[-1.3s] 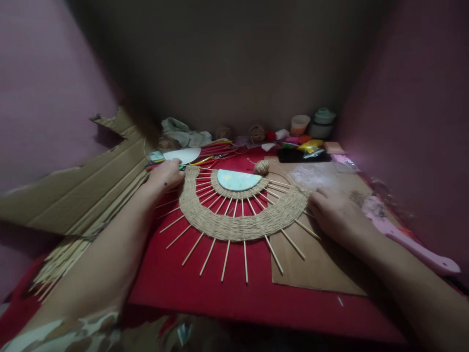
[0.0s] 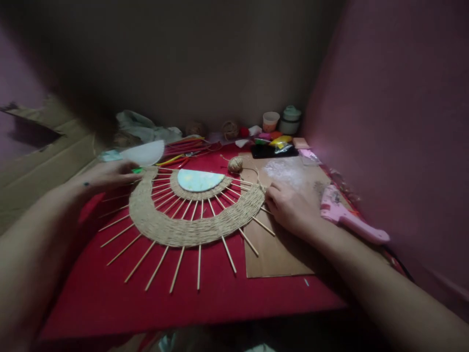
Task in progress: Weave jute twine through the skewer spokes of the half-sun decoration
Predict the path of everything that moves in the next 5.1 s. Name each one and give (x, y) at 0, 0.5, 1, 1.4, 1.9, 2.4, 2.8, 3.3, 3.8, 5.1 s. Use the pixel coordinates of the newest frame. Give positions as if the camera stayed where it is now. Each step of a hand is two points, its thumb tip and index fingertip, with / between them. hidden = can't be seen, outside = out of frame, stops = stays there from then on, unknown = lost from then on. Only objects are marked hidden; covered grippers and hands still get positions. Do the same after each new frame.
half-sun jute and skewer decoration: (196, 207) (195, 203) (195, 202) (195, 202) (195, 202) (195, 203) (193, 196) (189, 190) (189, 193) (185, 193)
jute twine strand: (259, 182) (262, 186) (277, 187) (281, 188) (287, 191) (281, 182) (280, 176) (276, 180) (277, 199) (264, 196)
left hand: (144, 173)/(139, 171) (259, 204)/(252, 188) (259, 203)/(246, 189) (263, 204)/(247, 190) (263, 203)/(245, 191) (262, 203)/(247, 191) (262, 192)/(243, 184) (259, 184)/(237, 176) (259, 189)/(240, 179) (255, 183)/(236, 176)
right hand: (268, 195)/(266, 203) (274, 195)/(272, 199) (285, 193)/(283, 197) (288, 188)/(287, 191) (298, 199)/(298, 205) (290, 180)/(289, 185) (281, 179)/(283, 183) (280, 185)/(276, 184) (287, 182)/(280, 185) (269, 213)/(270, 224)

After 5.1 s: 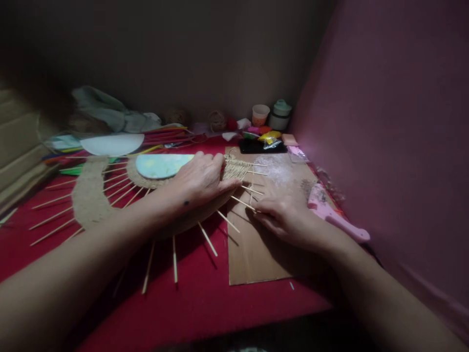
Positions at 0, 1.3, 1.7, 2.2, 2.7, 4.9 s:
jute twine strand: (251, 196) (260, 191) (258, 191) (251, 186) (248, 184) (239, 187)
left hand: (242, 182)/(222, 173) (248, 195)/(245, 195) (244, 192)/(243, 192) (238, 189)/(236, 186) (234, 188)/(236, 187) unknown
right hand: (256, 214)/(257, 226) (271, 192)/(268, 194) (266, 196)/(261, 195) (263, 192)/(259, 195) (262, 192)/(257, 195) (253, 178)/(245, 178)

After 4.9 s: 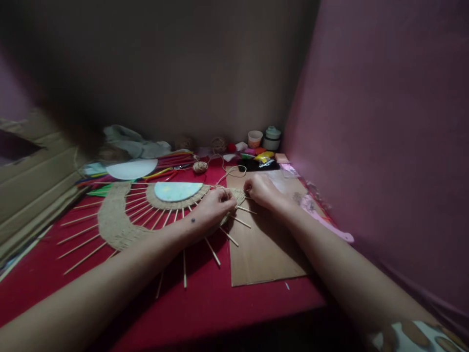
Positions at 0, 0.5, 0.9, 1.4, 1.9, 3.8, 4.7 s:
jute twine strand: (239, 200) (221, 188) (217, 190) (217, 192) (208, 205) (223, 219) (206, 229)
right hand: (251, 192)/(244, 193) (248, 189)/(243, 194) (253, 186)/(243, 183) (249, 197)/(242, 202) (236, 211)/(231, 215) (233, 222)/(231, 228) (231, 225)/(223, 229)

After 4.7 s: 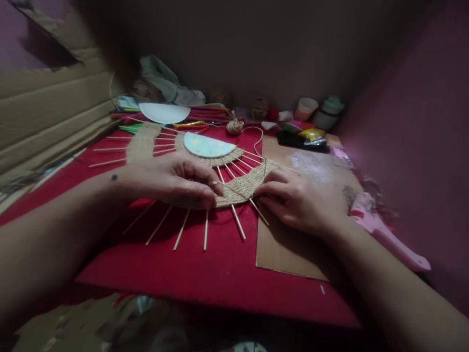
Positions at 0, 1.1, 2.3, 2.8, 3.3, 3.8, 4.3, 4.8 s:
half-sun jute and skewer decoration: (198, 173) (198, 173) (196, 178) (196, 179) (197, 178) (194, 179) stops
jute twine strand: (236, 193) (219, 205) (219, 265) (212, 278) (181, 229) (170, 176) (161, 196) (148, 211)
left hand: (217, 198)/(221, 198) (216, 215)/(217, 224) (190, 304)/(207, 289) (190, 297)/(205, 285) (164, 236)/(173, 245) (156, 197)/(158, 207) (135, 198)/(141, 203) (129, 206)/(132, 212)
right hand: (265, 198)/(255, 199) (232, 217)/(227, 223) (238, 213)/(232, 219) (206, 217)/(209, 227) (204, 215)/(207, 225) (251, 147)/(243, 130) (209, 211)/(202, 214) (169, 210)/(161, 217)

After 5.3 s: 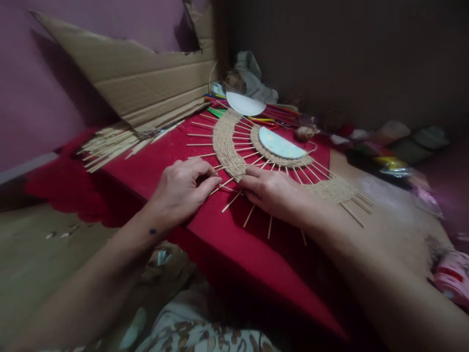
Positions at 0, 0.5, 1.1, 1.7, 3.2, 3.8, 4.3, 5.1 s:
jute twine strand: (227, 188) (229, 208) (232, 170) (230, 164) (213, 158) (209, 160) (197, 175) (224, 170)
left hand: (219, 178)/(215, 184) (219, 212)/(215, 219) (222, 169)/(218, 173) (216, 160)/(214, 165) (202, 143)/(196, 149) (197, 154)/(195, 156) (186, 167)/(183, 173) (217, 169)/(214, 176)
right hand: (246, 190)/(241, 193) (244, 190)/(242, 194) (257, 180)/(251, 182) (258, 176)/(255, 175) (246, 193)/(231, 182) (228, 169)/(225, 175) (207, 165)/(211, 169) (232, 182)/(231, 187)

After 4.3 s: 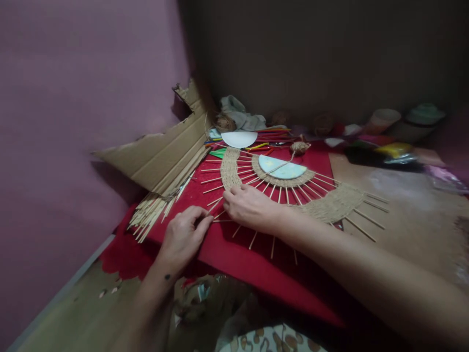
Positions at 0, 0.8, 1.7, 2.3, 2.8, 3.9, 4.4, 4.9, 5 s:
jute twine strand: (220, 218) (240, 208) (236, 203) (224, 207) (221, 216) (217, 189) (243, 165) (279, 132) (278, 131)
left hand: (210, 215)/(208, 220) (235, 210)/(234, 215) (224, 205)/(224, 207) (217, 211)/(218, 215) (210, 216)/(210, 221) (205, 184)/(207, 188) stops
right hand: (226, 208)/(229, 208) (251, 219)/(251, 222) (264, 218)/(259, 223) (229, 206)/(229, 208) (231, 204)/(231, 207) (234, 194)/(229, 194) (273, 151)/(270, 150) unknown

